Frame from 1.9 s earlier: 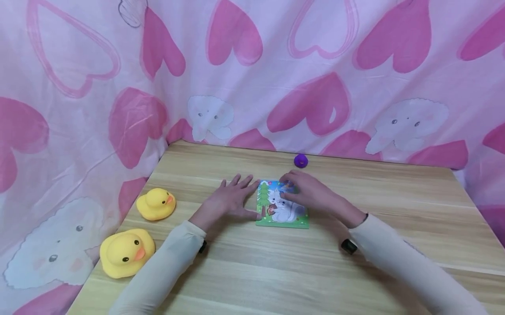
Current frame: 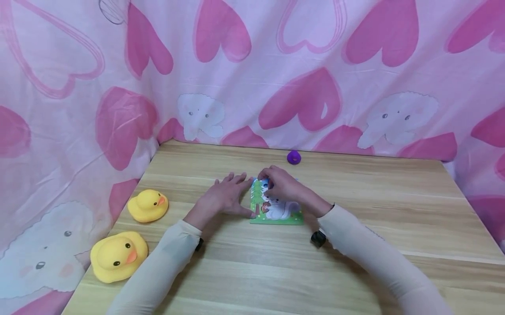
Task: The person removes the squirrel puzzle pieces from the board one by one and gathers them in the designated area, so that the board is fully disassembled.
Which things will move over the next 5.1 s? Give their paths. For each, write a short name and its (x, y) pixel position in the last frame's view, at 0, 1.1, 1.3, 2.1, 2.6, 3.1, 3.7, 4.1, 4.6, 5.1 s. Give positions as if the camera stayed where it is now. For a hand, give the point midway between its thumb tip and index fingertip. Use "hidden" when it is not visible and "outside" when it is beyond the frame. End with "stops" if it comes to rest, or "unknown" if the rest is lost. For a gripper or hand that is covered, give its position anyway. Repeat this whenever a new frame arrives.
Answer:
puzzle piece with treetop and sky: (263, 186) (318, 185) stops
puzzle piece with blue sky and squirrel ears: (274, 186) (274, 186) (274, 186) (274, 186) (274, 186) (276, 186) (277, 186) (289, 180) (331, 181) (337, 186)
right hand: (263, 188) (321, 185) (321, 186) (279, 190) (275, 193) (275, 191) (275, 189) (291, 180) (334, 184) (341, 189)

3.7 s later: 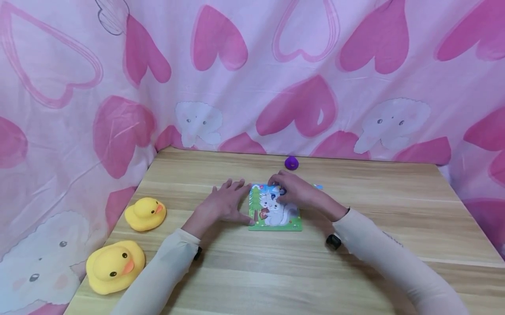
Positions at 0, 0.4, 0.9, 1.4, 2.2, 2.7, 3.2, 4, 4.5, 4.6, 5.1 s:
puzzle piece with blue sky and squirrel ears: (275, 191) (286, 184) (328, 186) (334, 191) stops
puzzle piece with sun and green trees: (290, 192) (290, 192) (290, 192) (290, 192) (290, 192) (288, 191) (286, 191) (339, 185) (356, 194) stops
right hand: (273, 194) (288, 185) (331, 189) (338, 193) (292, 195) (288, 196) (288, 193) (341, 185) (361, 195) (361, 195) (346, 188)

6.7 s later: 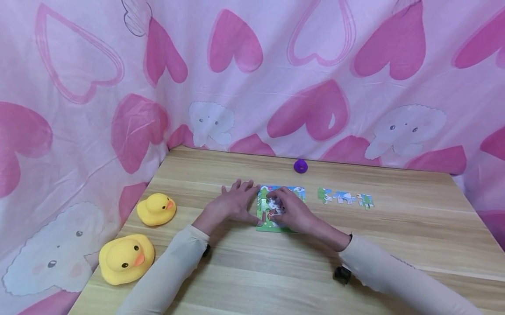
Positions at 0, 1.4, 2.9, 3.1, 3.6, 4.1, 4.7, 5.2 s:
puzzle piece with tree and squirrel cheek: (269, 205) (303, 207) hidden hidden hidden hidden hidden hidden
right hand: (269, 209) (303, 210) (283, 210) (283, 208) (284, 207) (286, 207) (286, 207) (293, 205)

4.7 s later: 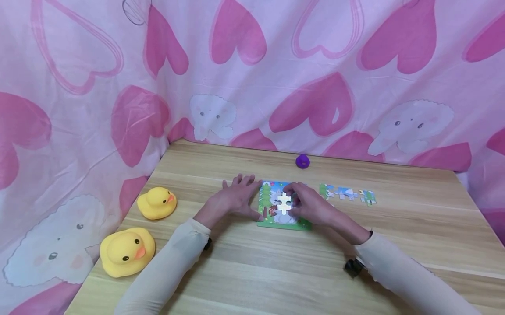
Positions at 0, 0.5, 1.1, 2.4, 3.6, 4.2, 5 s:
puzzle piece with squirrel face: (284, 203) (291, 201) (347, 212) stops
puzzle piece with squirrel tail: hidden hidden (301, 206) (300, 206) (298, 206) (316, 202) (371, 215)
right hand: (287, 203) (295, 201) (351, 211) (302, 207) (297, 206) (316, 203) (375, 217)

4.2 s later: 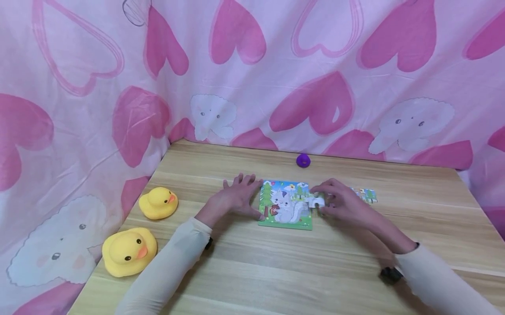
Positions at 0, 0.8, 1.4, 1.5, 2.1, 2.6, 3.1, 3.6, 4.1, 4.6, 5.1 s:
puzzle piece with squirrel tail: (316, 201) (372, 214) stops
puzzle piece with acorn and tree trunk: (270, 215) (270, 215) (270, 215) (270, 215) (270, 215) (270, 215) (270, 215) (271, 215) (272, 214) (284, 218) (328, 233)
right hand: (317, 202) (376, 215) (363, 212) (353, 211) (285, 215) (272, 213) (272, 216) (273, 217) (272, 216) (286, 219) (329, 235)

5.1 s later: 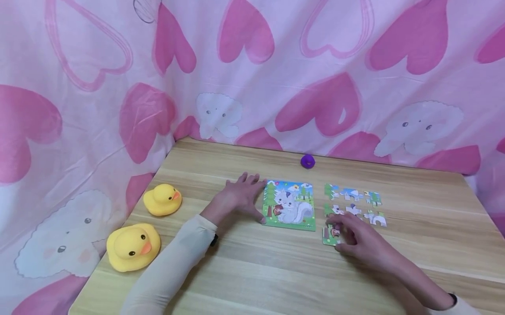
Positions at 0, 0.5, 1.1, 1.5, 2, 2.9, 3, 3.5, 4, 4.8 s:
right hand: (332, 237) (334, 235) (303, 218) (292, 217) (292, 219) (290, 222) (290, 222) (291, 219) (291, 214) (294, 210)

